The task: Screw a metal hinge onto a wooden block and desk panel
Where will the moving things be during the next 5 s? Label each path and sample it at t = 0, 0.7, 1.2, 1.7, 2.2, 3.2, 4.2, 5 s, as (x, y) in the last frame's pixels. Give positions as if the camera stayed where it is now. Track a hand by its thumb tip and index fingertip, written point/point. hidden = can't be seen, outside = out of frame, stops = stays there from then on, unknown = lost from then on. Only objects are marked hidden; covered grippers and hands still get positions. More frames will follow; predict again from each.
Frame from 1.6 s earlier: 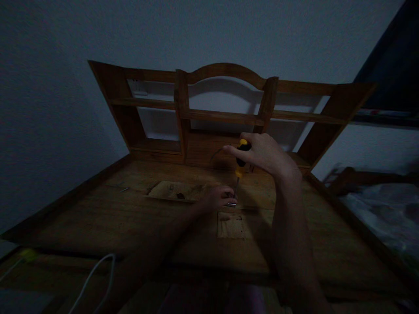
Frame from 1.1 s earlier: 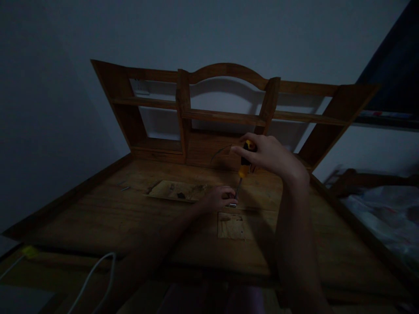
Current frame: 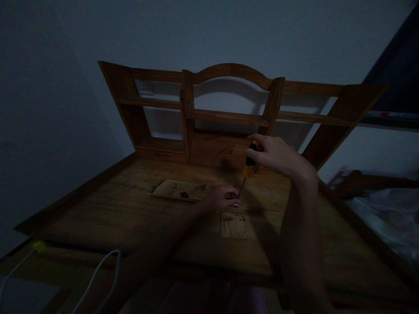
left hand: (242, 203)/(239, 200) (241, 203)/(240, 201) (241, 204)/(240, 201) (240, 203)/(241, 200) (237, 198)/(240, 198) (229, 191)/(235, 192) (229, 192)/(236, 193) (232, 196)/(244, 195)
right hand: (247, 150)/(247, 144) (246, 151)/(243, 149) (244, 151)/(244, 150) (244, 153)/(247, 152) (243, 155)/(245, 154) (244, 155)/(239, 152) (250, 157)/(243, 153) (240, 155)/(245, 158)

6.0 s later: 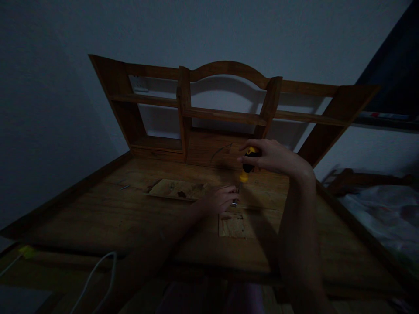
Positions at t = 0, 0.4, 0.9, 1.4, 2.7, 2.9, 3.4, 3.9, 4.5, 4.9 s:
left hand: (233, 200)/(241, 202) (234, 200)/(241, 203) (224, 184)/(229, 186) (228, 182)/(232, 182) (227, 195)/(242, 186) (228, 195)/(245, 185) stops
right hand: (239, 159)/(240, 156) (250, 160)/(246, 153) (245, 158)/(246, 155) (243, 162)/(242, 155) (241, 158)/(241, 153) (232, 157)/(242, 156) (245, 158)/(245, 153) (246, 158)/(242, 152) (246, 159)/(242, 151) (246, 162)/(243, 153)

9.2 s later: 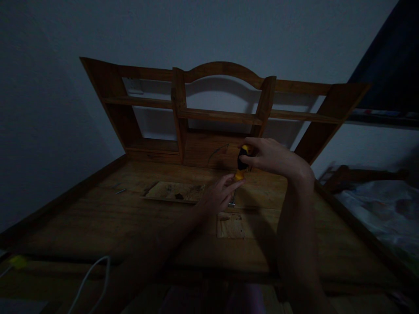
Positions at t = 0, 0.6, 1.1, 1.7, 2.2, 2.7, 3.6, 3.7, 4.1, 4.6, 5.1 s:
left hand: (229, 193)/(244, 181) (230, 193)/(245, 182) (230, 193)/(244, 182) (231, 193)/(245, 181) (230, 193)/(245, 182) (230, 194)/(246, 182) (231, 193)/(244, 181) (231, 194)/(245, 181) (231, 194)/(244, 181) (231, 193)/(245, 182) (224, 184)/(226, 184)
right hand: (241, 157)/(241, 153) (241, 156)/(244, 155) (234, 158)/(240, 155) (231, 155)/(242, 157) (238, 157)/(242, 155) (238, 162)/(238, 156) (236, 156)/(243, 155) (238, 158)/(242, 154) (232, 155)/(240, 155) (234, 155)/(243, 155) (239, 159)/(236, 154)

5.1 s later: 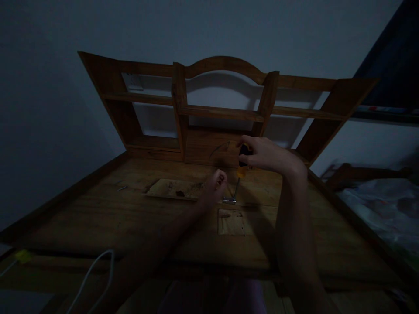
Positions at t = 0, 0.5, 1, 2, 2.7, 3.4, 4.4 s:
left hand: (226, 181)/(227, 182) (236, 200)/(237, 196) (237, 198)/(238, 193) (238, 199)/(239, 197) (239, 196)/(236, 198) (239, 194)/(234, 199) (239, 199)/(239, 196)
right hand: (241, 157)/(238, 151) (238, 155)/(242, 149) (235, 153)/(243, 152) (237, 156)/(240, 152) (239, 154)/(245, 153) (242, 153)/(247, 153) (241, 162)/(240, 149)

